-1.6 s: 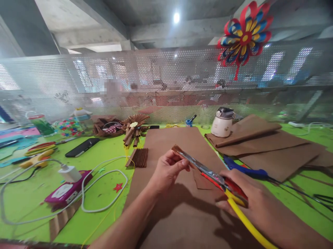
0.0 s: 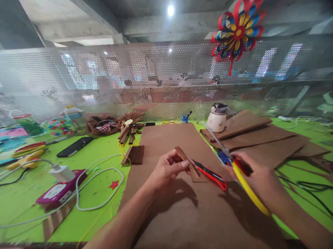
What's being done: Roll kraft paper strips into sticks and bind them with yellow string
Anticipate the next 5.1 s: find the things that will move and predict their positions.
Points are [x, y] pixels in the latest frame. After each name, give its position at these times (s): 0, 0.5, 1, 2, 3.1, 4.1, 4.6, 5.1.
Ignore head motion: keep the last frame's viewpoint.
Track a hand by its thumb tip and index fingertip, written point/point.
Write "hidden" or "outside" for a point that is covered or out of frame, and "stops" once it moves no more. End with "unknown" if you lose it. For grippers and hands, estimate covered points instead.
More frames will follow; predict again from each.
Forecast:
red and yellow scissors: [234, 163] [262, 179] [260, 182] [273, 188] stops
narrow folded kraft paper strip: [187, 163] [187, 159] [179, 155] [179, 155] hidden hidden hidden hidden
small kraft paper square: [200, 176] [200, 176] [200, 176] [200, 176] [198, 174] [201, 179] [206, 178] [214, 183]
orange utility knife: [209, 175] [209, 175] [209, 175] [189, 154] [180, 164] [176, 154] stops
left hand: [189, 163]/[189, 161] [189, 165]/[187, 162] [180, 161]/[178, 160] [177, 159]/[177, 160] [181, 157]/[185, 159] [191, 159]/[187, 161] [191, 161]/[195, 158] [190, 165]/[196, 162]
right hand: [226, 166]/[229, 158] [270, 186]/[262, 174] [262, 178]/[250, 170] [189, 153]/[195, 156] [204, 178]/[203, 180] [199, 159]/[196, 159] [200, 161]/[196, 157] [206, 163]/[204, 159]

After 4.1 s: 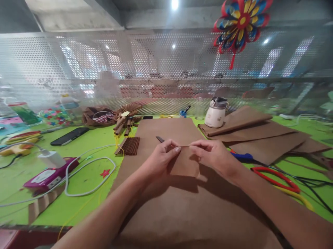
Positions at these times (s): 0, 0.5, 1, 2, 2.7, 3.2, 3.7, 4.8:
small kraft paper square: [185, 162] [193, 161] [200, 162] [191, 165] [187, 161] [189, 162] [189, 166] [197, 165]
left hand: [183, 148]/[179, 152] [183, 151]/[188, 149] [181, 155]/[188, 152] [188, 156]/[187, 163] [189, 156]/[188, 164] [188, 155]/[183, 165] [189, 156]/[184, 164] [187, 160]/[186, 166]
right hand: [192, 149]/[189, 150] [192, 151]/[189, 147] [197, 153]/[196, 149] [195, 155]/[192, 156] [190, 154]/[191, 159] [192, 149]/[192, 157] [188, 156]/[191, 158] [190, 156]/[192, 162]

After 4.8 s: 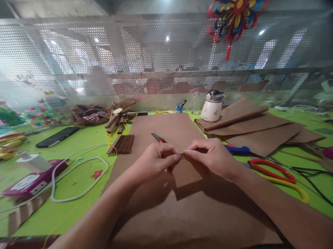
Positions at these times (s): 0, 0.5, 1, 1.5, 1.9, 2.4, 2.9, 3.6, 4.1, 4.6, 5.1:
small kraft paper square: [186, 171] [186, 169] [179, 168] [182, 170] [181, 172] [182, 163] [180, 162] [186, 161] [189, 161] [184, 170] [185, 169]
left hand: [182, 158]/[181, 164] [181, 156]/[179, 163] [179, 152]/[174, 163] [182, 154]/[175, 165] [182, 155]/[174, 166] [174, 149]/[173, 158] [183, 158]/[185, 162] [178, 151]/[177, 149] [174, 152]/[177, 150] [183, 154]/[180, 169] [183, 156]/[174, 171]
right hand: [185, 153]/[187, 159] [186, 148]/[199, 159] [193, 136]/[194, 146] [187, 150]/[191, 157] [183, 156]/[187, 156] [197, 138]/[190, 135] [193, 155]/[188, 160] [190, 150]/[188, 150] [195, 149]/[193, 148] [191, 156]/[187, 158] [190, 155]/[187, 156]

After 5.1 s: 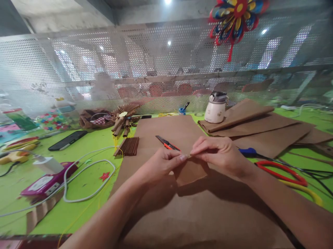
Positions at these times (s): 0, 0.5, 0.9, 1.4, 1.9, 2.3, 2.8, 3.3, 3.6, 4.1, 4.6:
small kraft paper square: [190, 170] [190, 169] [192, 172] [194, 169] [194, 168] [195, 162] [206, 171] [186, 167] [191, 169] [192, 163] [189, 169]
left hand: [188, 157]/[180, 172] [189, 157]/[181, 171] [190, 160]/[187, 171] [189, 158]/[183, 170] [189, 158]/[183, 169] [186, 157]/[185, 164] [189, 161]/[189, 166] [177, 141]/[187, 153] [190, 159]/[189, 163] [186, 157]/[187, 155] [188, 158]/[183, 173]
right hand: [195, 157]/[192, 157] [193, 158]/[190, 156] [190, 155]/[194, 159] [189, 156]/[192, 159] [194, 148]/[195, 153] [196, 142]/[200, 150] [202, 164]/[192, 159] [193, 159]/[196, 162] [191, 159]/[193, 161] [197, 155]/[194, 152] [191, 160]/[187, 159]

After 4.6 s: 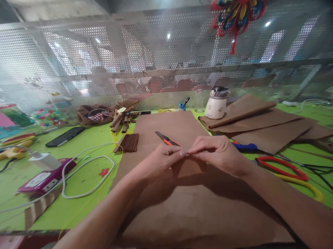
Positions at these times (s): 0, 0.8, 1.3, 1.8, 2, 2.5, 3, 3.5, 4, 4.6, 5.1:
small kraft paper square: [189, 165] [192, 166] [193, 163] [192, 158] [193, 158] [190, 149] [203, 169] [199, 156] [190, 157] [191, 159] [187, 163]
left hand: [189, 153]/[183, 169] [189, 156]/[186, 166] [189, 155]/[189, 163] [188, 154]/[187, 159] [188, 156]/[189, 159] [182, 148]/[179, 156] [193, 159]/[187, 166] [186, 146]/[187, 155] [185, 150]/[182, 157] [189, 153]/[188, 152] [187, 149]/[181, 169]
right hand: [192, 156]/[187, 155] [192, 155]/[196, 158] [190, 153]/[196, 157] [193, 151]/[192, 152] [193, 151]/[194, 154] [206, 132]/[207, 133] [205, 165]/[196, 160] [198, 149]/[195, 157] [193, 150]/[192, 151] [195, 152]/[191, 149] [192, 155]/[186, 156]

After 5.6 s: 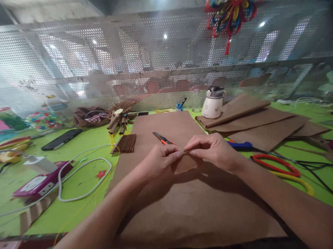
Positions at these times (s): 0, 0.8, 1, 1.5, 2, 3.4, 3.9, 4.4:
left hand: [185, 153]/[181, 165] [184, 155]/[185, 160] [183, 155]/[186, 161] [186, 156]/[189, 165] [185, 159]/[195, 153] [185, 155]/[180, 168] [188, 164]/[184, 169] unknown
right hand: [189, 153]/[185, 152] [186, 151]/[186, 155] [186, 153]/[183, 151] [186, 154]/[185, 151] [185, 157]/[181, 146] [192, 157]/[186, 153] [188, 149]/[191, 154] [187, 154]/[187, 155]

